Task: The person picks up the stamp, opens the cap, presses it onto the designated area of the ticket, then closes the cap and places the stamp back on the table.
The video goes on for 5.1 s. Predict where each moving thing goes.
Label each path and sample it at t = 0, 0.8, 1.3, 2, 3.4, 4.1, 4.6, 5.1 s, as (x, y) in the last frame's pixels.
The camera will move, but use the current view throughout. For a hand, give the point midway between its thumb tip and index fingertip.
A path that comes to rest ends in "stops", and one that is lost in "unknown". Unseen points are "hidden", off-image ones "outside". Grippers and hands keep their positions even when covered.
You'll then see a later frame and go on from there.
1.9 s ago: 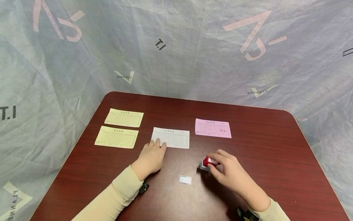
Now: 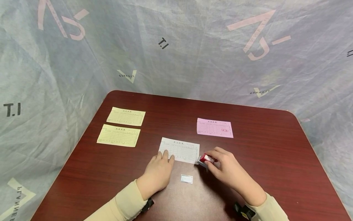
red and white stamp: (205, 160) (200, 159) (196, 159) stops
white paper ticket: (179, 150) (181, 156) (182, 158) stops
left hand: (171, 164) (173, 170) (174, 173) stops
right hand: (206, 161) (200, 158) (197, 158) (195, 159) stops

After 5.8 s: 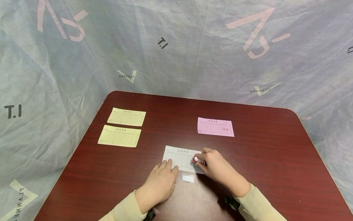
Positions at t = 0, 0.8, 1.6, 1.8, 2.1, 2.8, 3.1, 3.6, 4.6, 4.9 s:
red and white stamp: (197, 160) (196, 160) (197, 160) (197, 160) (197, 160) (197, 160) (197, 160) (204, 155) (219, 166) (220, 166)
white paper ticket: (184, 160) hidden (183, 159) (184, 159) (184, 159) (184, 159) (184, 159) (185, 159) (195, 156) (200, 155)
right hand: (196, 161) (196, 161) (196, 161) (196, 161) (196, 161) (196, 161) (196, 161) (204, 157) (220, 167) (222, 168)

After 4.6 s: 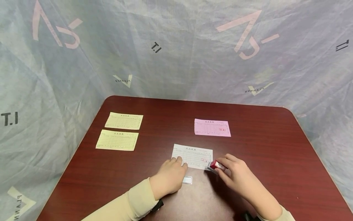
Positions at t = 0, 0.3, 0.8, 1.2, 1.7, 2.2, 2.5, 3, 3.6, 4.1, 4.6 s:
red and white stamp: (215, 166) (216, 166) (218, 168) (220, 168) (222, 169) (224, 169) stops
white paper ticket: (192, 157) (196, 156) (203, 155) (206, 154) (210, 153) (213, 152) (215, 151) stops
left hand: (182, 173) (186, 173) (193, 171) (195, 171) (200, 169) (204, 168) (207, 167) stops
right hand: (216, 167) (217, 167) (220, 168) (221, 169) (224, 169) (227, 171) stops

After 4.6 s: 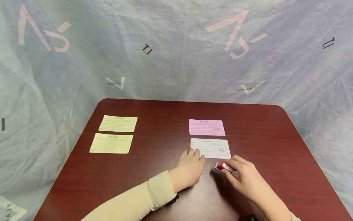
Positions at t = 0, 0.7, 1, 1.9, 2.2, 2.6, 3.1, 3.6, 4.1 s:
red and white stamp: (221, 167) (215, 167) (212, 168) (207, 168) stops
left hand: (201, 164) (195, 172) (191, 174) (184, 171) (179, 166) (173, 160) (163, 152) (152, 147) (136, 143)
right hand: (223, 168) (216, 169) (214, 169) (208, 169) stops

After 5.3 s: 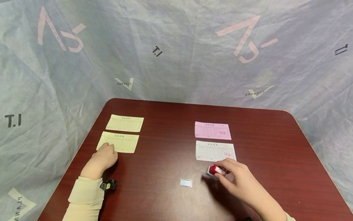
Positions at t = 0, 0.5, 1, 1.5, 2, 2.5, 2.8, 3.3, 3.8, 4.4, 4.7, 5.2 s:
red and white stamp: (213, 171) (214, 170) (214, 171) (215, 170) (214, 170) (214, 170) (214, 170) (213, 169) (212, 169) (208, 168) (206, 167) (204, 166)
yellow paper ticket: (118, 142) (118, 142) (121, 144) (125, 144) (126, 144) (131, 144) (133, 144) (136, 144) (140, 143) (144, 144) (147, 144) (150, 146)
left hand: (113, 151) (115, 152) (115, 155) (120, 155) (122, 156) (127, 158) (128, 156) (131, 155) (135, 156) (140, 156) (142, 156) (145, 157)
right hand: (215, 173) (215, 173) (215, 173) (217, 171) (216, 171) (216, 172) (215, 172) (215, 171) (212, 170) (210, 169) (207, 167) (205, 166)

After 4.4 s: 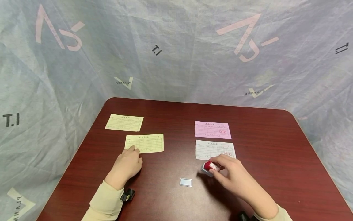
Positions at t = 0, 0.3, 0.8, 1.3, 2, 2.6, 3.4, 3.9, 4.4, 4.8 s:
red and white stamp: (208, 168) (206, 167) (204, 165) (203, 165) (201, 163) (200, 163) (198, 160) (192, 159) (185, 159) (185, 159)
yellow paper ticket: (144, 144) (146, 144) (150, 145) (154, 147) (160, 150) (165, 152) (168, 155) (170, 157) stops
right hand: (210, 168) (207, 167) (205, 165) (204, 165) (202, 163) (201, 162) (198, 160) (191, 160) (185, 159) (183, 159)

